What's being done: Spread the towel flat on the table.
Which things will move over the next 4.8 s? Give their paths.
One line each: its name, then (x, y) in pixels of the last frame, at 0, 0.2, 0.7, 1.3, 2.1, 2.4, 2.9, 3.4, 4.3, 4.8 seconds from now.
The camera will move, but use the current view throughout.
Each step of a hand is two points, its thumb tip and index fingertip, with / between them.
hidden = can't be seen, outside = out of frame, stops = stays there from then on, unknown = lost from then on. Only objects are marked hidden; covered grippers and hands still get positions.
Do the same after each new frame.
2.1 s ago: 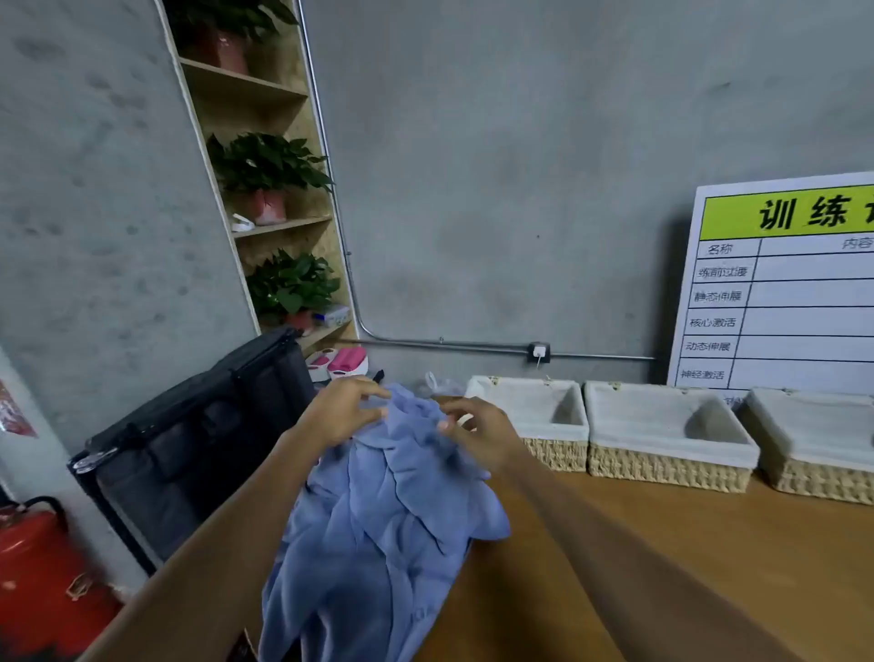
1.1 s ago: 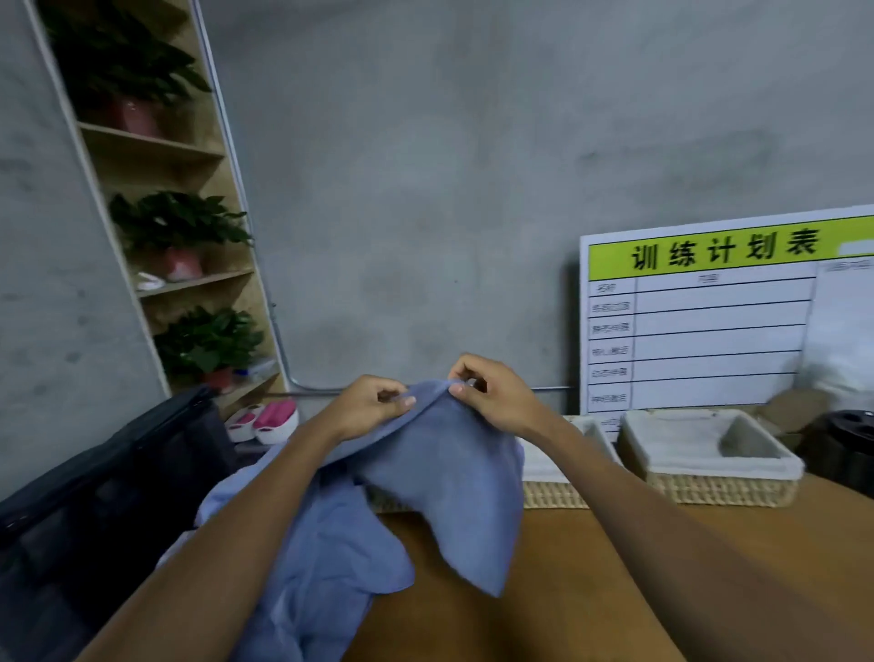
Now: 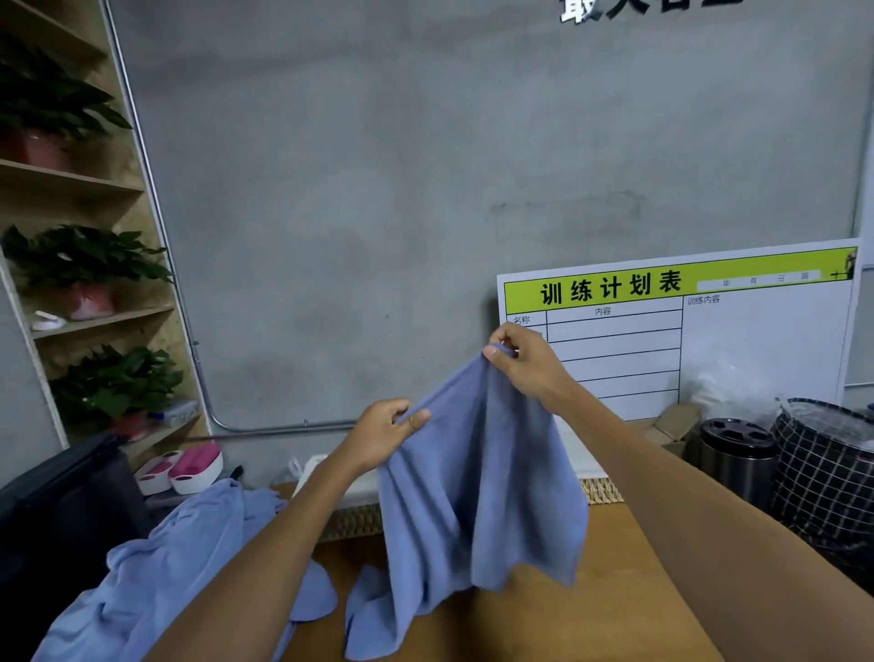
blue towel: (471, 491) (450, 465) (447, 452) (476, 456) outside (518, 652) (527, 649) (531, 653) (545, 643) (545, 643)
left hand: (433, 408)/(396, 425) (374, 395)/(347, 417) (338, 359)/(314, 367) (319, 346)/(301, 349) (416, 562)/(412, 551) (427, 558)/(427, 554) (461, 590)/(446, 556) (452, 590)/(445, 569) (376, 581)/(372, 546) (405, 596)/(383, 555)
right hand: (490, 352)/(494, 353) (537, 335)/(541, 341) (544, 326)/(544, 335) (594, 300)/(609, 314) (569, 538)/(581, 535) (578, 545)/(578, 544) (596, 554)/(588, 531) (601, 558)/(597, 543) (485, 587)/(478, 556) (523, 582)/(523, 548)

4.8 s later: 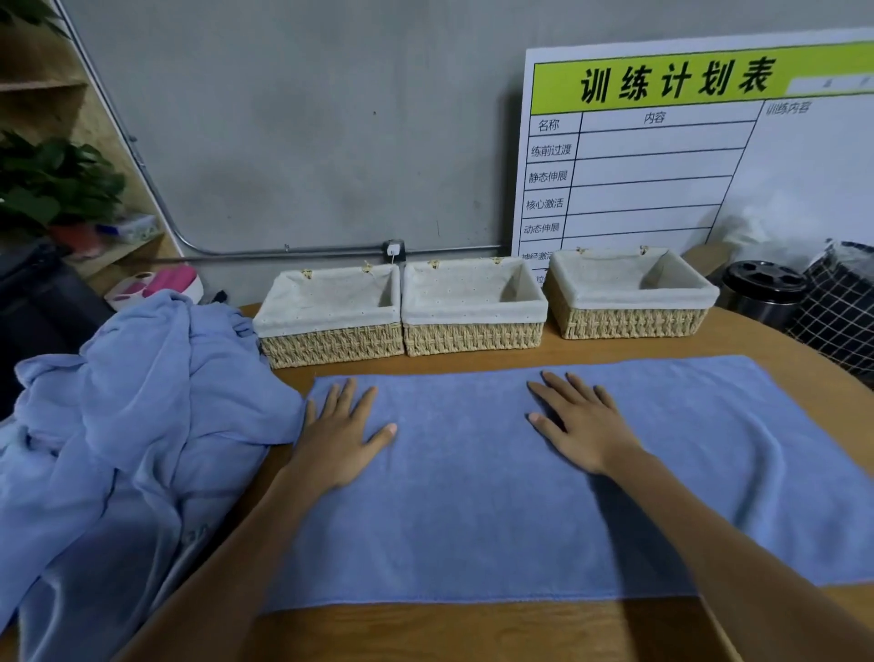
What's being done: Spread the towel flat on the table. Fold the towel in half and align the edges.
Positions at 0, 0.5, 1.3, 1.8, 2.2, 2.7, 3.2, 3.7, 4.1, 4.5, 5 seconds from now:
blue towel: (546, 471) (546, 471) (546, 471) (546, 471) (546, 471) (546, 471) (545, 479) (539, 477) (539, 480) (538, 475) (568, 514)
left hand: (396, 425)/(371, 381) (397, 439)/(388, 417) (462, 472)/(442, 415) (533, 464)/(501, 410) (531, 449)/(502, 406) (418, 383)/(416, 373) (412, 375)/(415, 379) (413, 375)/(416, 380) (413, 374)/(417, 380) (414, 371)/(416, 377) (431, 419)/(434, 430)
right hand: (535, 415)/(534, 381) (547, 409)/(551, 413) (611, 437)/(592, 419) (678, 434)/(649, 404) (719, 439)/(693, 419) (613, 367)/(605, 358) (621, 367)/(617, 365) (611, 373)/(611, 370) (602, 371)/(604, 373) (605, 365)/(611, 372) (697, 424)/(694, 428)

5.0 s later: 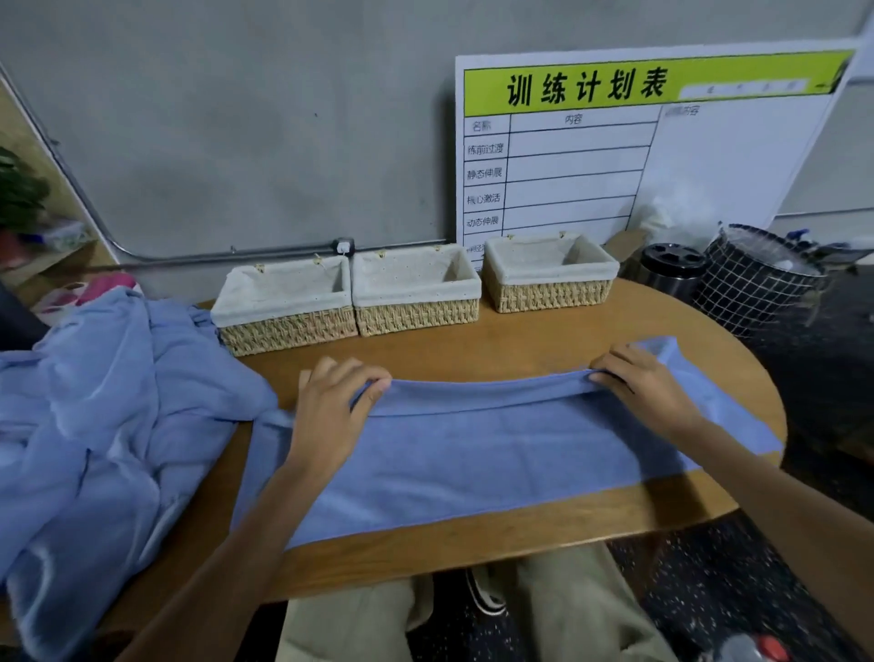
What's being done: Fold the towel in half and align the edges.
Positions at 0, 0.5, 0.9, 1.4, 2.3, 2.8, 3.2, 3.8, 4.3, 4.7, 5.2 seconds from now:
blue towel: (498, 444) (497, 425) (491, 431) (493, 431) (499, 432) (499, 432) (499, 432) (499, 432) (499, 432) (499, 432) (467, 443)
left hand: (380, 375)/(384, 386) (373, 404)/(378, 414) (382, 453)/(373, 448) (365, 481)/(370, 471) (358, 494)/(357, 480) (369, 439)/(352, 408) (263, 483)/(273, 444) (331, 448)/(315, 411) (378, 459)/(370, 414) (474, 448)/(469, 415) (603, 386)/(601, 383)
right hand: (595, 364)/(596, 370) (579, 376)/(576, 384) (600, 431)/(593, 425) (613, 448)/(614, 441) (578, 406)/(603, 424) (531, 429)/(516, 389) (531, 427)/(517, 389) (530, 426)/(516, 390) (537, 424)/(520, 387) (561, 421)/(547, 392) (648, 362)/(639, 351)

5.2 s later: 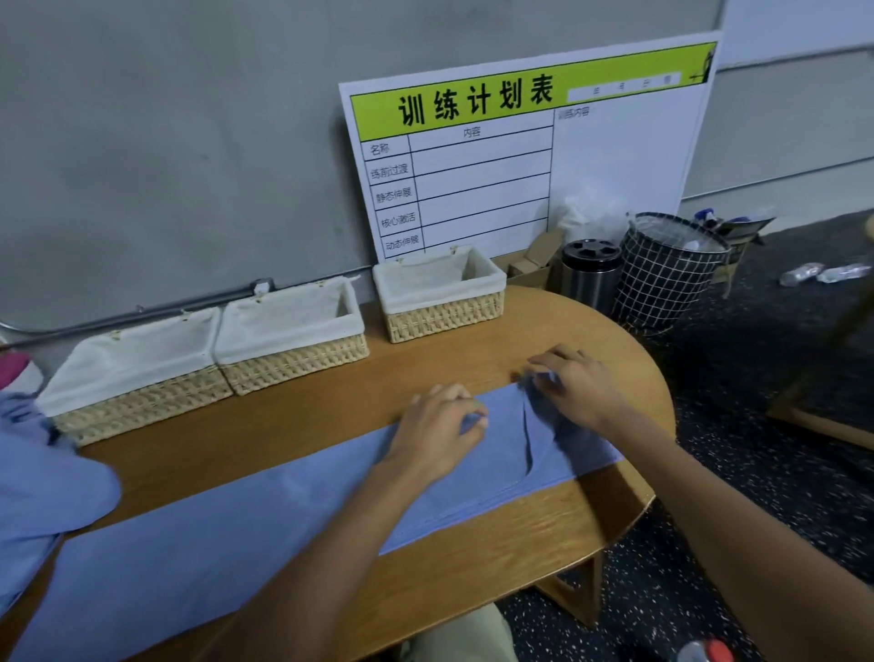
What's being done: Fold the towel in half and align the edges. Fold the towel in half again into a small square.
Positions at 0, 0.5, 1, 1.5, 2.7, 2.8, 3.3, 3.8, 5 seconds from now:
blue towel: (362, 498) (378, 494) (379, 490) (381, 483) (393, 476) (432, 480) (342, 504) (236, 544) (238, 541)
left hand: (483, 415)/(486, 410) (554, 410)/(549, 410) (615, 434)/(594, 445) (568, 395)/(566, 391) (565, 346)/(565, 328) (547, 337)/(546, 319) (233, 290)/(313, 317) outside/(80, 439) (164, 543)/(159, 488)
right hand: (537, 377)/(529, 366) (594, 391)/(589, 388) (665, 437)/(638, 434) (606, 423)/(607, 404) (607, 385)/(619, 403) (593, 372)/(602, 392) (326, 383)/(345, 405) (31, 535)/(67, 549) (274, 492)/(302, 439)

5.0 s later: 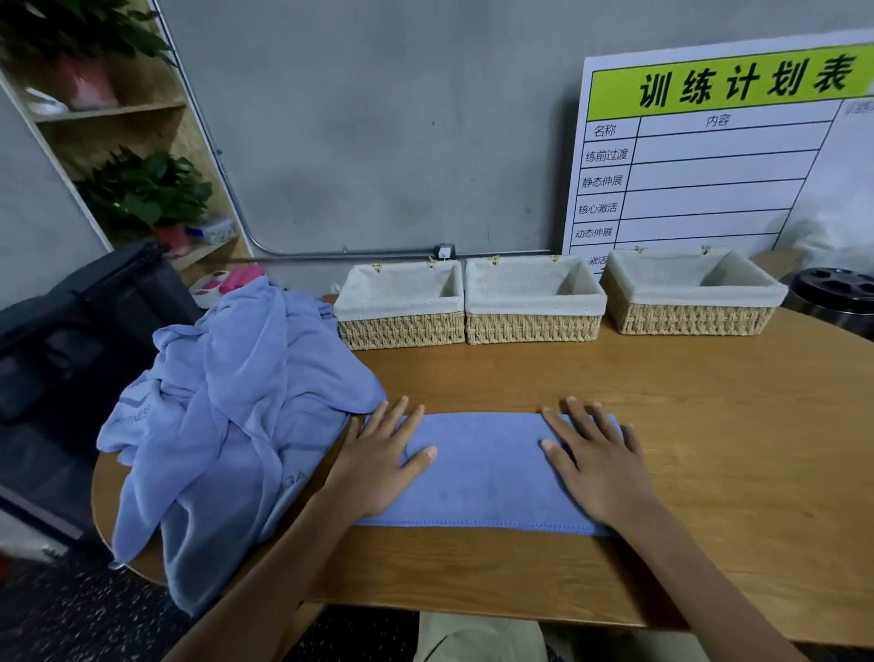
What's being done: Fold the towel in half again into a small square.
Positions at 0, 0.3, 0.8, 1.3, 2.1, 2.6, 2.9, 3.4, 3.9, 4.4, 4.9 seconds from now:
blue towel: (485, 471) (508, 470) (570, 473) (594, 470) (521, 458) (508, 473) (520, 478) (525, 470) (527, 461) (512, 440) (517, 442)
left hand: (432, 450)/(421, 403) (447, 439)/(424, 411) (665, 409)/(667, 404) (683, 383)/(688, 376) (453, 304)/(489, 349) (500, 398)/(513, 391) (535, 440)/(530, 400) (537, 448)/(530, 400) (512, 465)/(511, 414) (525, 502)/(515, 469) (494, 462)/(496, 462)
right hand: (553, 441)/(547, 401) (610, 441)/(638, 436) (700, 438)/(711, 446) (730, 443)/(748, 416) (490, 445)/(489, 411) (532, 431)/(531, 422) (561, 461)/(550, 418) (568, 479)/(563, 425) (552, 467)/(559, 442) (549, 478)/(551, 460) (557, 496)/(551, 458)

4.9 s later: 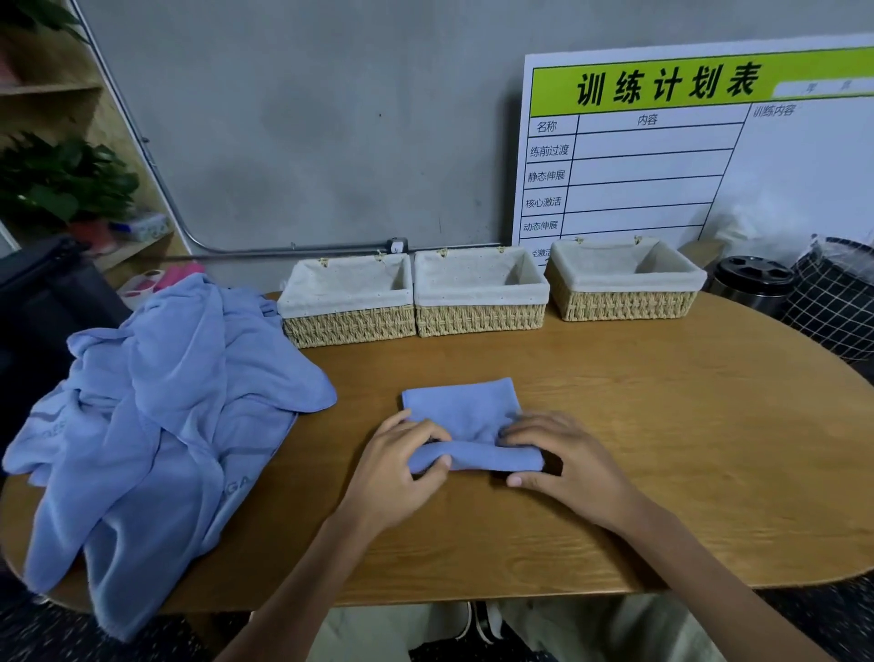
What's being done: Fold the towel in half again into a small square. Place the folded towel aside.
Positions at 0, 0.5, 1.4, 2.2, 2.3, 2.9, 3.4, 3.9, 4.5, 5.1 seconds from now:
blue towel: (467, 430) (465, 415) (467, 418) (441, 404) (444, 405) (456, 393) (467, 367) (466, 354) (489, 347) (489, 347)
left hand: (444, 451)/(447, 451) (438, 392)/(416, 365) (440, 384)/(403, 348) (440, 393)/(382, 361) (445, 400)/(395, 357) (455, 398)/(461, 326) (454, 347)/(429, 326) (443, 333)/(418, 325) (276, 322)/(291, 305) (189, 379)/(189, 359)
right hand: (506, 479)/(500, 443) (502, 383)/(507, 399) (496, 390)/(501, 360) (449, 418)/(474, 413) (450, 421)/(477, 412) (486, 376)/(490, 366) (492, 367)/(490, 346) (484, 350)/(487, 338) (402, 332)/(399, 330) (208, 356)/(235, 361)

